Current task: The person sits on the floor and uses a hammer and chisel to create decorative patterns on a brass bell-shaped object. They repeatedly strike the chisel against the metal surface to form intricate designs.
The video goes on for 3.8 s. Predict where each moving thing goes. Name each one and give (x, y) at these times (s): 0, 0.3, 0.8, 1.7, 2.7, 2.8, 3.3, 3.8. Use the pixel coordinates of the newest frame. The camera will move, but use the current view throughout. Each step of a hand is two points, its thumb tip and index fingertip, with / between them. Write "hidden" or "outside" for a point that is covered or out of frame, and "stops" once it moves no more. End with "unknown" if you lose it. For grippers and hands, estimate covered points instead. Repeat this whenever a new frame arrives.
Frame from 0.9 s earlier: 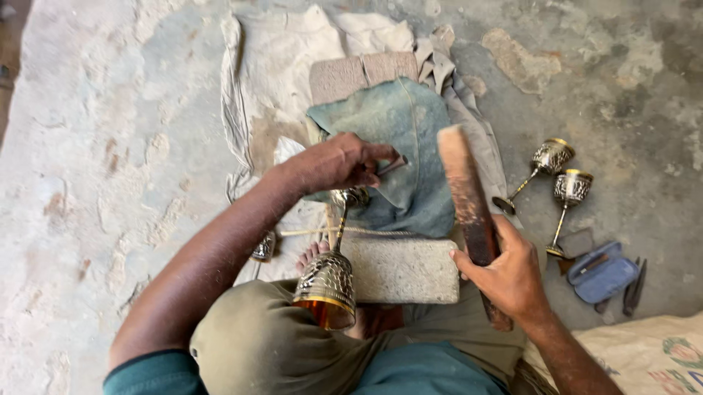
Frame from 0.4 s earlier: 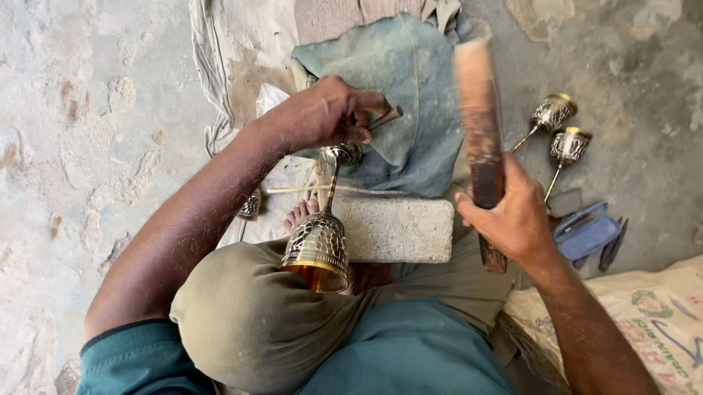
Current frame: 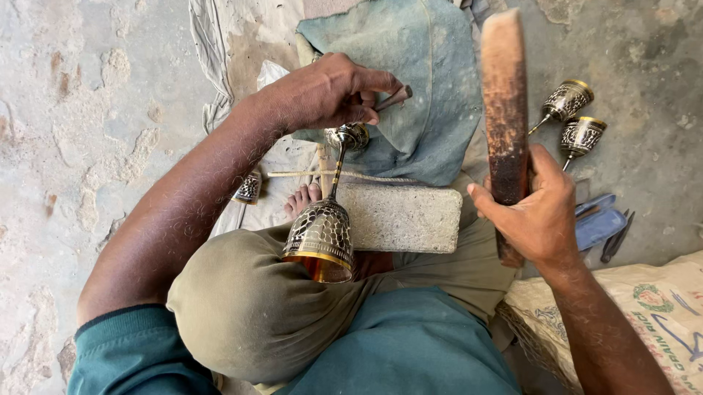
engraved brass goblet: (325, 217) (325, 217) (325, 217) (325, 217) (325, 217) (325, 217) (362, 233) (453, 221)
wooden mallet stick: (506, 137) (488, 135) (521, 119) (507, 89) (517, 190) (491, 234) hidden hidden
small metal chisel: (390, 100) (386, 99) (378, 95) (364, 87) (271, 113) (292, 157) (346, 207) (359, 166)
left hand: (377, 123)/(393, 95) (376, 120)/(389, 89) (369, 117)/(385, 87) (364, 113)/(362, 88) (286, 122)/(291, 125) (297, 156)/(311, 164) (355, 229)/(358, 221) (366, 171)/(368, 163)
right hand: (475, 185)/(497, 166) (475, 189)/(492, 161) (487, 172)/(512, 152) (494, 147)/(520, 126) (495, 207)/(509, 185) (474, 242)/(497, 212) (389, 270)/(365, 233) (470, 281)/(431, 206)

